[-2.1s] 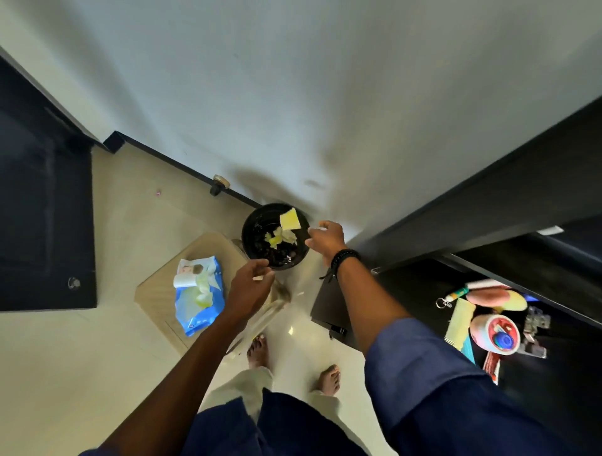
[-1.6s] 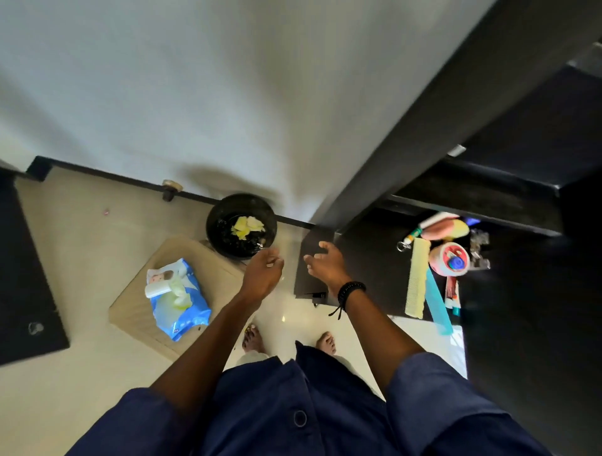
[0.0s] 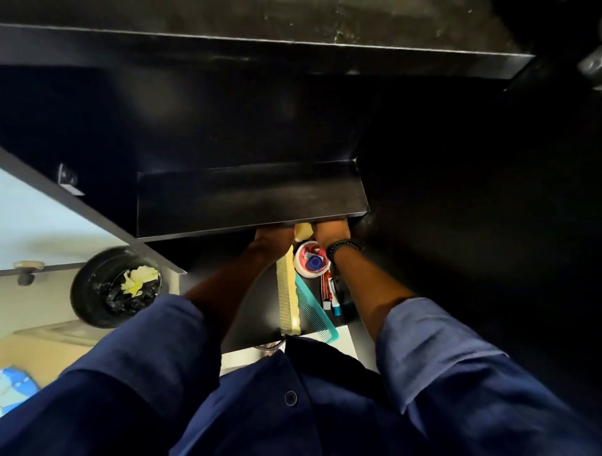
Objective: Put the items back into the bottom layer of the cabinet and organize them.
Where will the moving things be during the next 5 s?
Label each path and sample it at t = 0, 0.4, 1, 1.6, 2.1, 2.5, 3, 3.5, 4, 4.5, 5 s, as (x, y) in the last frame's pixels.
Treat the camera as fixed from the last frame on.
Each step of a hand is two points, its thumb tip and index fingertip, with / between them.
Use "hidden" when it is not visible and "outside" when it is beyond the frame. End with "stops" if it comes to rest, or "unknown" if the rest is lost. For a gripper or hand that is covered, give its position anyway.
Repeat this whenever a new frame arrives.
pale pink lotion bottle: hidden hidden (237, 258) (164, 261) (134, 276) (139, 249) hidden hidden hidden hidden hidden
blue lotion bottle: hidden hidden hidden (207, 259) (195, 262) (195, 265) (86, 66) hidden hidden hidden hidden

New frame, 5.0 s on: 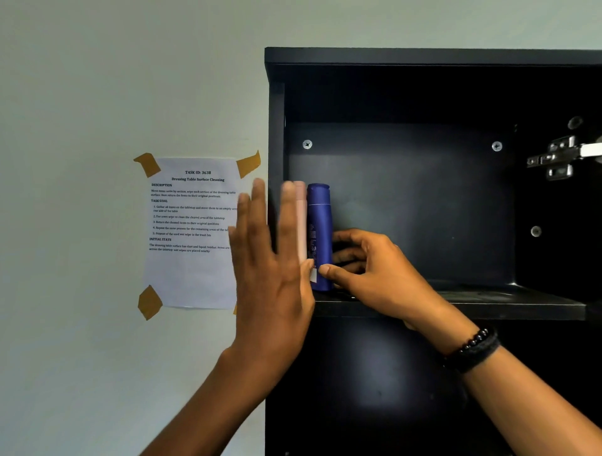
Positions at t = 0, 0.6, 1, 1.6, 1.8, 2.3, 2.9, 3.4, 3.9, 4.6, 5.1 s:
pale pink lotion bottle: (300, 233) (295, 236) (294, 236) (294, 236) (295, 236) (294, 237) (294, 245) hidden hidden hidden hidden
left hand: (302, 263)/(284, 187) (305, 260)/(273, 215) (303, 260)/(274, 221) (297, 262)/(273, 227) (297, 263)/(273, 228) (296, 263)/(271, 228) (295, 390)/(265, 335) outside outside outside outside
right hand: (319, 268)/(322, 236) (316, 264)/(314, 244) (310, 266)/(319, 247) (317, 265)/(325, 251) (318, 265)/(326, 253) (325, 261)/(340, 254) (338, 372)/(342, 317) outside outside outside outside

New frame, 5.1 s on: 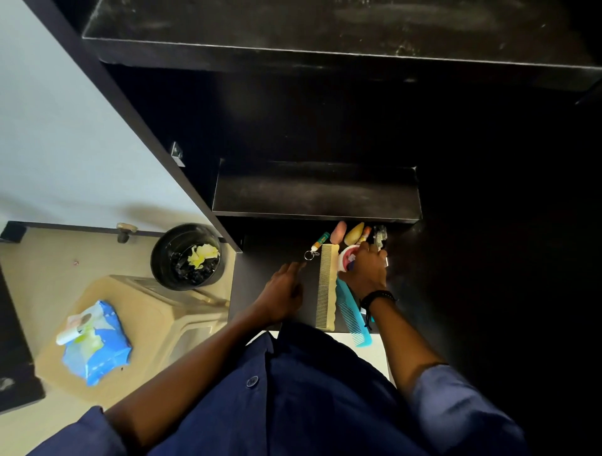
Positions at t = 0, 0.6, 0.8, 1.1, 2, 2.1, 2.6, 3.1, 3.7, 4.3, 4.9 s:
white jar with red lid: (351, 258) (280, 258) (269, 257) (248, 220) (223, 171) (225, 168) (226, 170) (235, 168) stops
small blue balm jar: (338, 265) (310, 261) (307, 256) (312, 230) (281, 188) (283, 189) (305, 195) (295, 183) (238, 108) outside outside
left hand: (301, 287)/(303, 259) (307, 280)/(279, 242) (301, 272)/(267, 237) (287, 236)/(244, 194) (237, 201)/(229, 178) (237, 205)/(225, 168) (251, 219)/(235, 179) (259, 226)/(248, 192) (195, 141)/(176, 81) (188, 132)/(159, 36) (248, 192)/(242, 126)
right hand: (337, 273)/(361, 248) (284, 272)/(296, 246) (292, 255)/(294, 244) (291, 207)/(284, 226) (253, 174)/(260, 174) (255, 180)/(262, 172) (295, 198)/(303, 180) (278, 183)/(292, 167) (222, 131)/(245, 79) outside (305, 121)/(323, 59)

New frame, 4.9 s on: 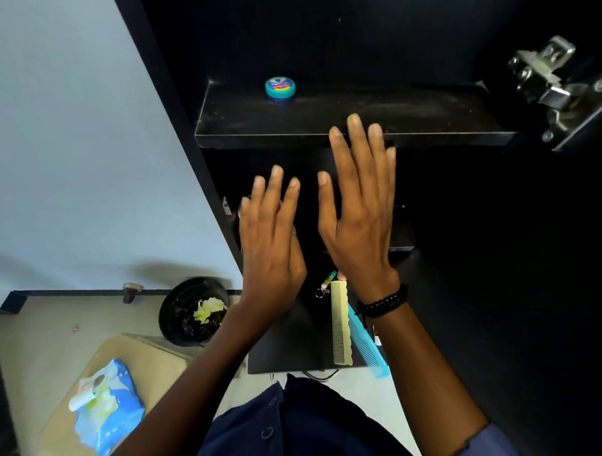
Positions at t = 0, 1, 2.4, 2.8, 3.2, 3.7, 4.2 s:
cream comb: (340, 323) (341, 320) (295, 321) (288, 331) (293, 322) (287, 274) (338, 202)
turquoise comb: (367, 342) (367, 342) (355, 323) (345, 318) (307, 309) (292, 265) (336, 180)
left hand: (286, 227)/(286, 180) (307, 329)/(310, 295) (298, 319)/(296, 315) (289, 328)/(292, 325) (292, 324)/(294, 321) (288, 274)/(287, 265) (266, 181)/(242, 151)
right hand: (330, 174)/(340, 136) (334, 337)/(353, 325) (355, 345)/(367, 328) (349, 334)/(356, 329) (311, 314)/(308, 301) (323, 296)/(319, 281) (417, 213)/(423, 194)

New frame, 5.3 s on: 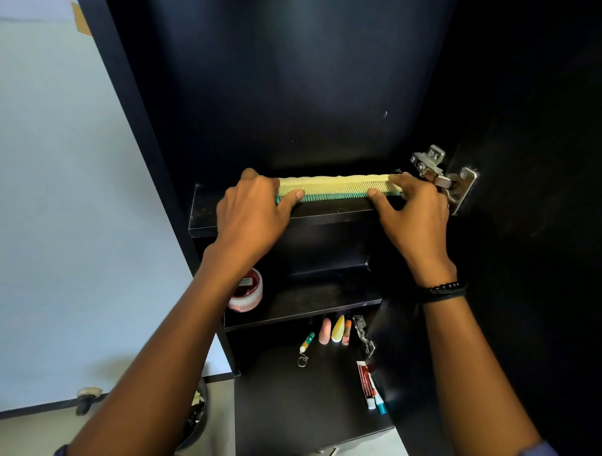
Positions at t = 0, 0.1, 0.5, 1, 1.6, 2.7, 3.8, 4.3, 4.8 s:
turquoise comb: (335, 196) (337, 196) (338, 194) (350, 194) stops
dark red and white tube: (366, 385) (366, 385) (366, 385) (366, 385) hidden (362, 372) (306, 373) (301, 370) (284, 328)
white tube with teal cap: (377, 396) (377, 396) (377, 396) (377, 396) (377, 396) (377, 396) (366, 381) (337, 377) (303, 328)
left hand: (299, 191)/(280, 178) (296, 193)/(281, 175) (299, 190)/(285, 191) (303, 202)/(294, 192) (324, 307)/(323, 292) (316, 395)/(307, 383) (307, 380)/(306, 377) (308, 387)/(302, 378) (279, 354)/(278, 334)
right hand: (374, 187)/(387, 177) (376, 187)/(386, 181) (373, 191)/(372, 195) (365, 205)/(367, 194) (347, 302)/(354, 286) (363, 395)/(366, 389) (364, 409)/(359, 391) (346, 394)/(340, 384) (312, 333)/(309, 318)

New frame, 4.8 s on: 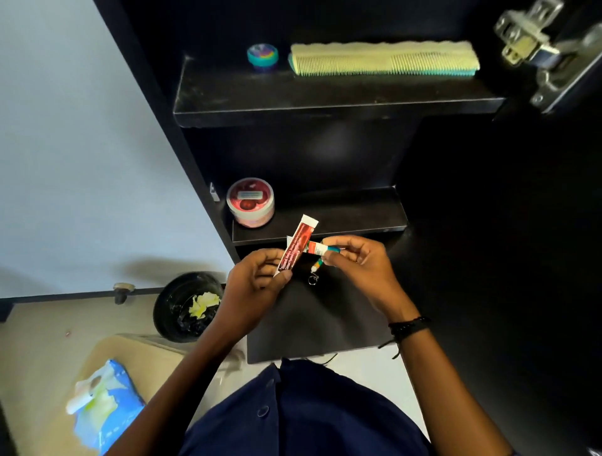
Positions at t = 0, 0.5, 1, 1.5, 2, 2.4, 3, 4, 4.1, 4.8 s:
dark red and white tube: (295, 246) (255, 130) (218, 67) (248, 80) (255, 78) (257, 79) (237, 82) stops
white tube with teal cap: (316, 248) (316, 161) (306, 69) (275, 70) (267, 69) (261, 70) (258, 70) (258, 70) (258, 70) hidden
small pink oval object: (339, 254) (339, 254) (339, 254) (339, 254) (339, 254) (339, 254) (339, 254) (338, 250) (337, 255) (315, 269)
left hand: (288, 272)/(288, 252) (242, 183)/(245, 162) (245, 98)/(225, 61) (237, 78)/(245, 49) (264, 72)/(250, 65) (253, 79)/(251, 74) (290, 167)/(283, 122) (309, 291)/(307, 263) (311, 293)/(308, 267) (324, 274)/(308, 274)
right hand: (326, 255)/(324, 239) (334, 178)/(336, 154) (322, 76)/(329, 46) (279, 64)/(290, 49) (298, 63)/(290, 44) (306, 65)/(288, 38) (327, 154)/(326, 128) (338, 251)/(339, 252) (344, 251)/(341, 252) (352, 251)/(357, 248)

